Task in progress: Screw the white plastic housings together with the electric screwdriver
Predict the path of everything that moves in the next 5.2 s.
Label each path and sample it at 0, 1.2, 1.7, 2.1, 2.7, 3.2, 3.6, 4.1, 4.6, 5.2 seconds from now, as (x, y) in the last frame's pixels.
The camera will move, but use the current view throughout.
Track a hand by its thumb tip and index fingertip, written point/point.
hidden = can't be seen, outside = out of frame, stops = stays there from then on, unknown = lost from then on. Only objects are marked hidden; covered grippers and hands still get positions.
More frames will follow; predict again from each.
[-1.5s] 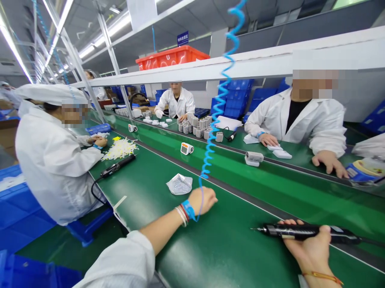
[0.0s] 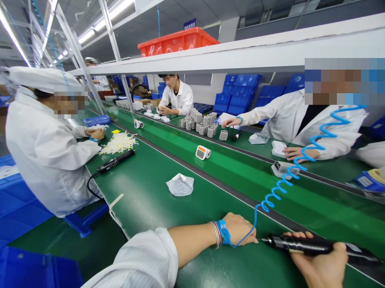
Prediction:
black electric screwdriver: (319, 248) (314, 244) (316, 245) (316, 246) (365, 258) outside outside outside outside outside
white plastic housing with grey cuff: (203, 153) (222, 159) (218, 160) (225, 177) (244, 227) (262, 269) stops
left hand: (259, 243)/(251, 238) (222, 164)/(220, 156) (216, 160)/(213, 158) unknown
right hand: (332, 245)/(312, 235) (337, 241)/(314, 234) (338, 241)/(314, 235) (341, 244)/(316, 237) outside/(364, 245) outside outside/(355, 243) outside/(351, 244) outside/(352, 248) outside/(346, 246)

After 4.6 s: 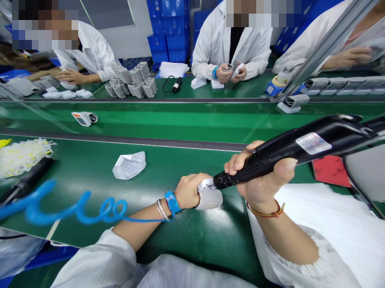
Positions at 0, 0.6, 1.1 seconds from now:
black electric screwdriver: (295, 150) (288, 147) (286, 145)
left hand: (211, 192)/(212, 181) (211, 191)/(213, 181) (206, 188)/(206, 175)
right hand: (296, 159)/(251, 149) (284, 155)/(249, 149) (309, 137)/(269, 137)

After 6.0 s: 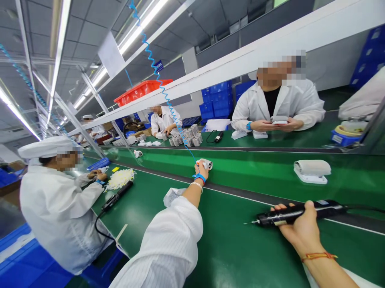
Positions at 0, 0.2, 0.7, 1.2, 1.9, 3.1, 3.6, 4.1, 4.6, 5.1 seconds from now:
black electric screwdriver: (300, 213) (299, 213) (290, 215) (299, 214) (311, 207) (305, 210) (305, 211) (299, 213) (300, 219) (301, 218)
white plastic housing with grey cuff: hidden (207, 166) (225, 199) (242, 227) (243, 262) (248, 266) (249, 265) (249, 262) (239, 225) (233, 162)
right hand: (304, 203)/(290, 203) (303, 203)/(290, 204) (303, 205)/(292, 202) (322, 207)/(301, 203) (312, 210)/(280, 196) (299, 212)/(276, 199) (294, 212)/(277, 204) (303, 203)/(283, 198) (309, 205)/(297, 209) (310, 204)/(297, 206)

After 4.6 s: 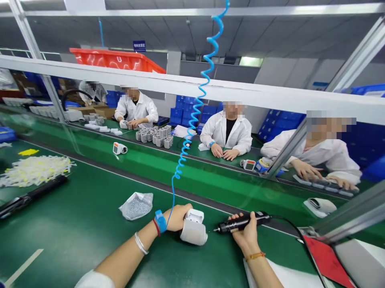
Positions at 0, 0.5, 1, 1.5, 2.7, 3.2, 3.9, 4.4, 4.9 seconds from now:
white plastic housing with grey cuff: (194, 228) (287, 197) stops
white plastic housing with grey cuff: (120, 149) (120, 149) (120, 149) (120, 149) (120, 149) (120, 149) (120, 149) (120, 149) (172, 161)
left hand: (192, 222)/(191, 217) (189, 184)/(186, 179) (178, 195)/(178, 197) (137, 205)/(135, 207) (206, 237)/(203, 236) (211, 239)/(204, 232) (213, 238)/(204, 233) (196, 200)/(192, 189) (167, 165)/(167, 156)

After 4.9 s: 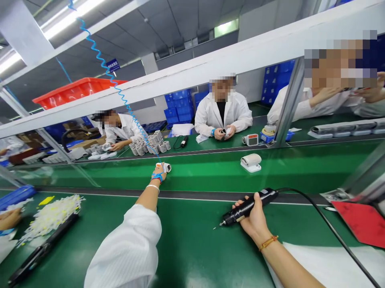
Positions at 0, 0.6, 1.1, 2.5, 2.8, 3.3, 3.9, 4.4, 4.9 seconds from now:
black electric screwdriver: (250, 206) (249, 206) (251, 207) (279, 205) (268, 211) (265, 221) (263, 224) (259, 208) (261, 208)
white plastic housing with grey cuff: (164, 168) (176, 179) (186, 239) (199, 257) (198, 256) (191, 256) (187, 256) (184, 257) (189, 268)
left hand: (166, 172)/(163, 164) (175, 178)/(172, 179) (194, 216)/(187, 212) (221, 251)/(223, 241) stops
right hand: (254, 194)/(247, 198) (254, 193)/(246, 197) (258, 194)/(249, 199) (283, 204)/(253, 194) (263, 211)/(242, 199) (261, 231)/(237, 208) (262, 237)/(236, 210) (253, 212)/(240, 204) (251, 210)/(241, 203)

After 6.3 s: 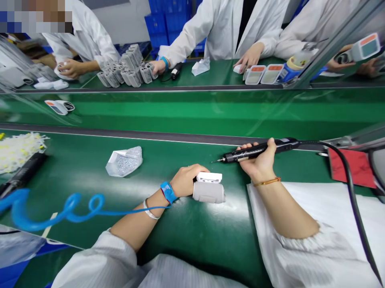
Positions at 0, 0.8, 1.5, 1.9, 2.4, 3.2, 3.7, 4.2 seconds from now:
black electric screwdriver: (260, 150) (257, 149) (260, 148) (257, 150) (258, 150) (253, 152) (250, 153) (254, 153)
left hand: (206, 184)/(209, 175) (180, 132)/(175, 128) (126, 166)/(126, 167) (125, 163)/(125, 163) (179, 160)/(178, 161) (212, 166)/(213, 162) (211, 167)/(215, 161) (184, 146)/(181, 134)

